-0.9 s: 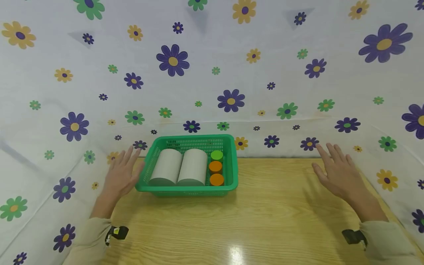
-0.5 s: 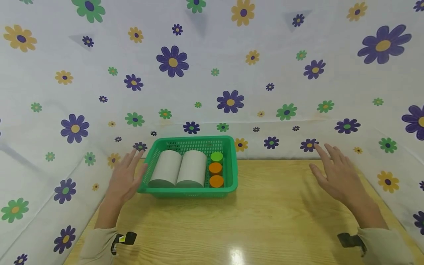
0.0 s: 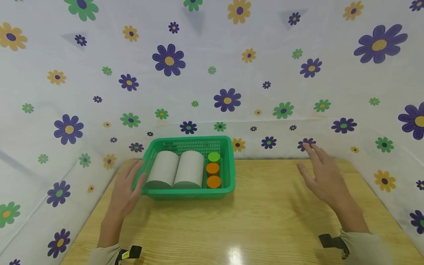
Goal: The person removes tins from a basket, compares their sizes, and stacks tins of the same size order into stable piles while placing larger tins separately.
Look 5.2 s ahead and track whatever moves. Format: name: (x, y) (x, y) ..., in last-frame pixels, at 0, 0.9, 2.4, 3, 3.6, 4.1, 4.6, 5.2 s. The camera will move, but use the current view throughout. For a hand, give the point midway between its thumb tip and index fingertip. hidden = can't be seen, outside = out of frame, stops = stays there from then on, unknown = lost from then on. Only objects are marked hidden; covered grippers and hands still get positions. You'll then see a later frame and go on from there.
left hand: (148, 167) (164, 185) (171, 189) stops
right hand: (299, 154) (266, 157) (220, 157) (212, 162) (210, 171) (209, 175) (209, 178) (210, 180)

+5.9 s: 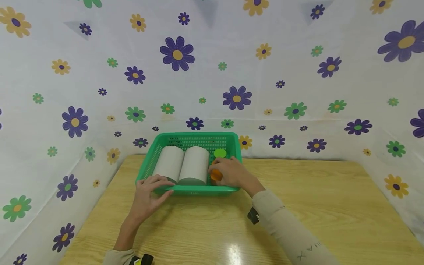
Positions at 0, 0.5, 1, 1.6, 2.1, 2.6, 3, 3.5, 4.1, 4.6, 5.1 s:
small orange tin: (216, 175) (217, 170) (216, 168) (217, 166) (225, 165) (235, 173) (249, 174) (264, 173) (270, 175) (272, 179) (273, 183)
right hand: (213, 176) (213, 170) (213, 167) (214, 165) (221, 165) (231, 171) (243, 172) (260, 171) (266, 171) (269, 176) (269, 179)

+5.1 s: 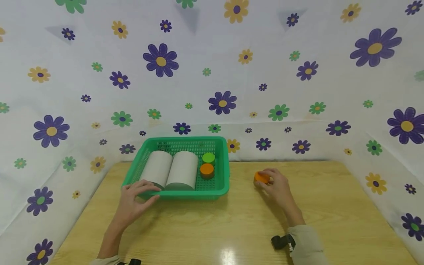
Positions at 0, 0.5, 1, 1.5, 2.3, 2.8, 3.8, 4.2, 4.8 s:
right hand: (258, 176) (258, 178) (256, 172) (252, 168) (231, 164) (221, 163) (204, 165) stops

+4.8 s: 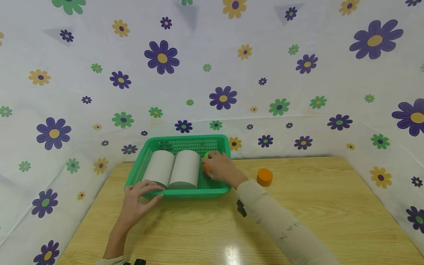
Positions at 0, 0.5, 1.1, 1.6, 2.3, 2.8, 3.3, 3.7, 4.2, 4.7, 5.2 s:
small orange tin: (207, 168) hidden hidden (205, 168) (208, 164) (210, 166) (214, 164) (222, 161) (228, 161) (239, 161) (247, 161)
right hand: (206, 166) (205, 168) (205, 169) (206, 169) (205, 165) (208, 166) (211, 165) (217, 161) (223, 162) (234, 161) (243, 161)

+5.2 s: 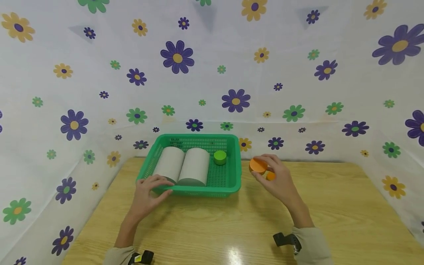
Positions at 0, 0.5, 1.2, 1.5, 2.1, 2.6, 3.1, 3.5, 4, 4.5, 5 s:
small orange tin: (258, 166) (267, 163) (274, 168) (275, 170) stops
right hand: (254, 165) (264, 162) (270, 164) (272, 167) (272, 170) (272, 170) (272, 171) (273, 168) (269, 164) (252, 163) (234, 158)

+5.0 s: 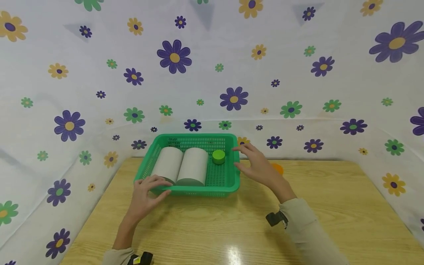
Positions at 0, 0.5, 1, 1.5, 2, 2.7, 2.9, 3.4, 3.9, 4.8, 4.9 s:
small green tin: (219, 157) (219, 157) (219, 157) (216, 157) (216, 158) (216, 159) (216, 158) (219, 155) (221, 155) (230, 156) (232, 157)
right hand: (234, 156) (224, 153) (218, 155) (216, 157) (215, 158) (216, 159) (215, 159) (216, 155) (217, 154) (225, 156) (226, 157)

